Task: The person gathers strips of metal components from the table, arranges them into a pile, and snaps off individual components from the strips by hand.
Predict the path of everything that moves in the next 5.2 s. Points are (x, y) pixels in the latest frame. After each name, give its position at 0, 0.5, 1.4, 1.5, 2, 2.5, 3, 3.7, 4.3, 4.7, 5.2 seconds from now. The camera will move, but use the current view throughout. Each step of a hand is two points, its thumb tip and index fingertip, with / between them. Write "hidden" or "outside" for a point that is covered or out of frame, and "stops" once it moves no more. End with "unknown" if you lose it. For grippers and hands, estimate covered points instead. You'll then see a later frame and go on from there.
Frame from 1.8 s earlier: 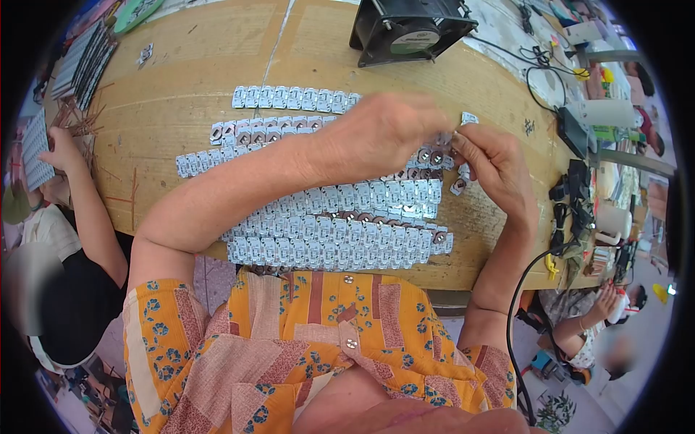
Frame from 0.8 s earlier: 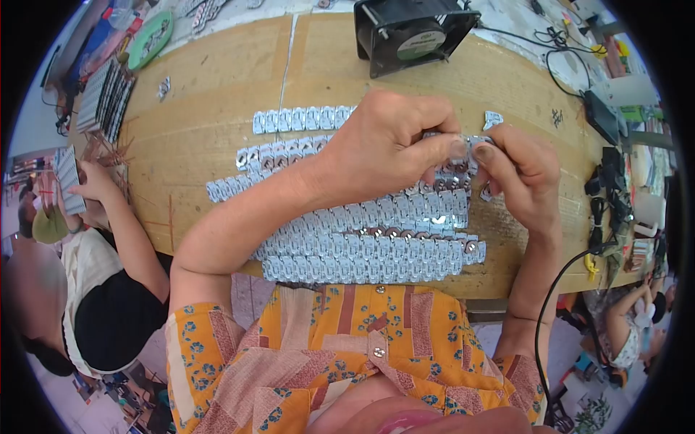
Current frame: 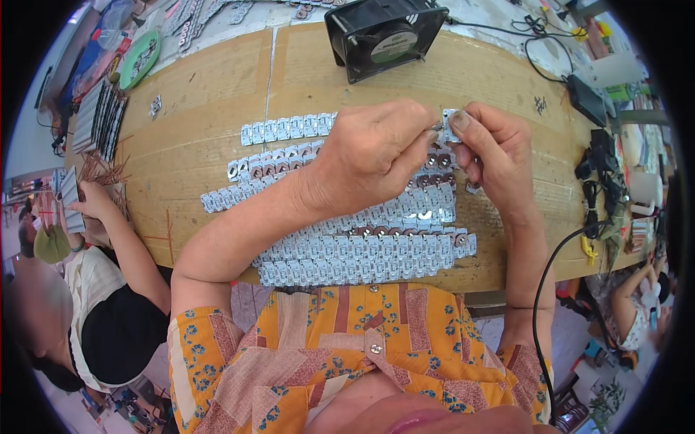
short strip of metal components: (438, 128) (450, 139) (443, 145) (444, 141) (437, 121) (437, 122) (411, 110) (419, 116) (443, 135) stops
left hand: (426, 133)/(435, 124) (422, 144)/(441, 141) (436, 143)/(443, 134) (436, 138)/(441, 129) (432, 124)/(438, 113) (420, 120)/(428, 109) (407, 104)/(406, 100) (407, 119)/(409, 114) (434, 136)/(437, 125) stops
right hand: (455, 117)/(450, 140) (465, 130)/(473, 135) (465, 140)/(463, 160) (466, 138)/(466, 158) (474, 109)/(458, 135) (459, 116)/(451, 140) (429, 98)/(428, 124) (436, 102)/(435, 129) (453, 141)/(453, 152) (447, 136)/(446, 153) (450, 119)/(446, 152)

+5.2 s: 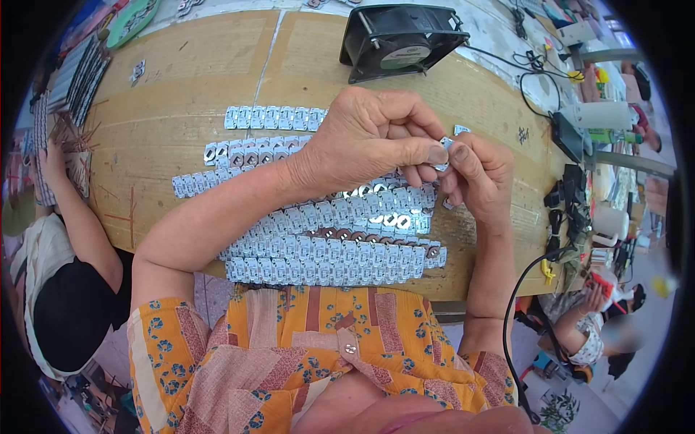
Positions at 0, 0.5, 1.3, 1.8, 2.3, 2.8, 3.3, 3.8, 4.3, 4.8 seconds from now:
short strip of metal components: (443, 154) (439, 139) hidden hidden hidden hidden hidden hidden hidden hidden
long strip of metal components: (307, 119) (307, 119) (307, 119) (307, 119) (307, 119) (307, 119) (307, 119) (374, 115) (253, 63) (298, 127)
left hand: (438, 151)/(438, 141) (432, 146)/(427, 130) (390, 211)/(400, 181) (395, 180)/(401, 164) (424, 166)/(424, 146) (393, 205)/(395, 182) (329, 209)/(335, 183) (355, 113)/(371, 101) (228, 71)/(227, 61) (280, 151)/(274, 145)
right hand: (452, 140)/(440, 169) (457, 129)/(446, 164) (457, 182)/(460, 178) (461, 177)/(464, 172) (440, 191)/(443, 182) (459, 174)/(464, 172) (440, 153)/(445, 147) (451, 161)/(457, 153) (471, 156)/(476, 152) (430, 148)/(436, 155)

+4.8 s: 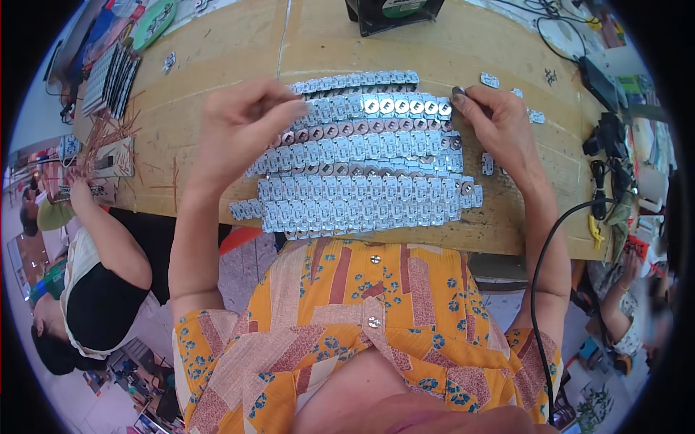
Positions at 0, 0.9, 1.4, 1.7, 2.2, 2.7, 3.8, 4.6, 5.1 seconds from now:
strip of metal components: (320, 110) (393, 54) (378, 61) (370, 60) (377, 69) (392, 61) (418, 28) (425, 65) (424, 69)
left hand: (298, 106)/(295, 106) (380, 66)/(392, 56) (367, 73)/(378, 64) (361, 71)/(373, 64) (376, 73)/(379, 70) (432, 50)/(427, 64) (403, 46)/(414, 32) (415, 71)/(419, 62) (421, 78)/(420, 69)
right hand: (456, 102)/(465, 111) (475, 71)/(460, 87) (470, 76)/(461, 95) (470, 73)/(463, 96) (454, 69)/(461, 92) (458, 53)/(460, 85) (465, 39)/(463, 67) (462, 70)/(466, 87) (448, 87)/(460, 92)

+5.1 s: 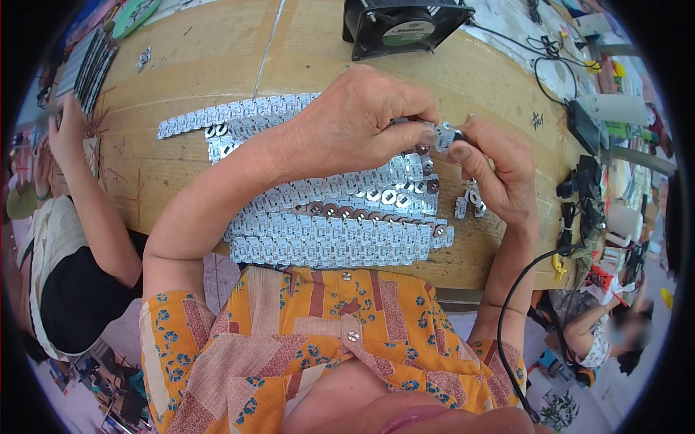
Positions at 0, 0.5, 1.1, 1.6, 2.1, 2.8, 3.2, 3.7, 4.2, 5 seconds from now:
strip of metal components: (434, 135) (425, 114) (430, 115) (441, 126) (407, 124) (432, 113) (437, 152) (438, 118) (431, 106) (426, 121)
left hand: (427, 136)/(427, 125) (418, 114)/(426, 107) (414, 115)/(424, 107) (429, 125)/(440, 114) (427, 133)/(445, 117) (412, 119)/(425, 107) (420, 144)/(436, 138) (415, 121)/(433, 111) (414, 113)/(435, 100) (409, 124)/(418, 110)
right hand: (449, 147)/(458, 151) (461, 111)/(449, 131) (453, 109)/(442, 130) (472, 125)/(474, 142) (454, 129)/(449, 148) (454, 117)/(445, 138) (464, 106)/(451, 129) (461, 111)/(449, 132) (473, 137)/(474, 147) (487, 129)/(492, 141)

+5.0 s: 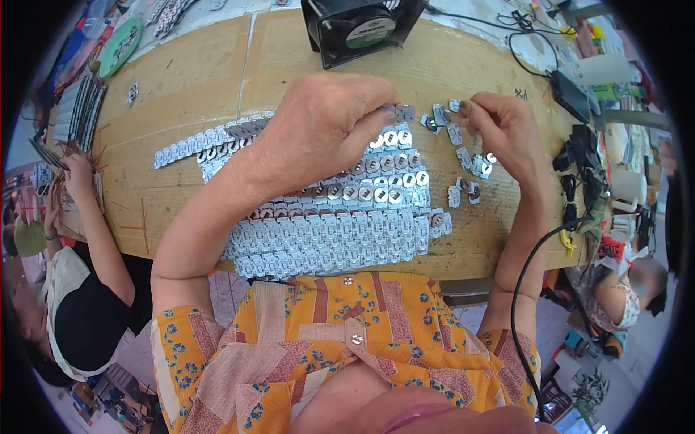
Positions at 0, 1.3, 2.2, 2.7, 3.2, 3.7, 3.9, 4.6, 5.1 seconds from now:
strip of metal components: (399, 112) (410, 125) (414, 146) (418, 145) (385, 110) (407, 108) (403, 105) (405, 133) (397, 104)
left hand: (382, 118)/(388, 102) (390, 132)/(394, 117) (392, 164)/(376, 153) (401, 173)/(381, 169) (392, 117)/(392, 108) (389, 111)/(399, 100) (384, 110)/(396, 97) (398, 135)/(398, 131) (390, 110)/(397, 96)
right hand: (468, 111)/(476, 123) (436, 113)/(432, 124) (429, 148)/(439, 156) (437, 151)/(442, 158) (434, 103)/(427, 130) (428, 105)/(421, 127) (427, 97)/(420, 122) (423, 134)/(433, 140) (436, 102)/(424, 126)

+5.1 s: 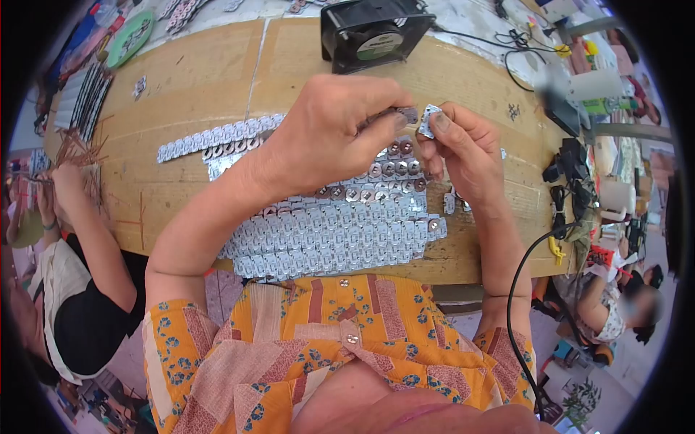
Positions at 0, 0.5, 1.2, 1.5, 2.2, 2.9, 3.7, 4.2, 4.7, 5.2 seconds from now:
strip of metal components: (402, 114) (406, 118) (406, 134) (421, 145) (416, 160) (409, 152) (408, 123) (416, 137) (392, 156) (372, 149)
left hand: (395, 119)/(402, 106) (393, 118)/(404, 109) (395, 134)/(410, 126) (401, 133)/(406, 131) (403, 156)/(409, 156) (409, 140)/(410, 142) (393, 126)/(406, 116) (404, 139)/(409, 133) (422, 136)/(418, 141) (409, 118)/(406, 131)
right hand: (438, 114)/(424, 136) (429, 123)/(420, 141) (457, 142)/(467, 150) (450, 159)/(463, 164) (429, 183)/(444, 182) (449, 120)/(439, 143) (427, 114)/(423, 141) (448, 134)/(455, 150) (438, 123)/(434, 154) (428, 121)/(425, 149)

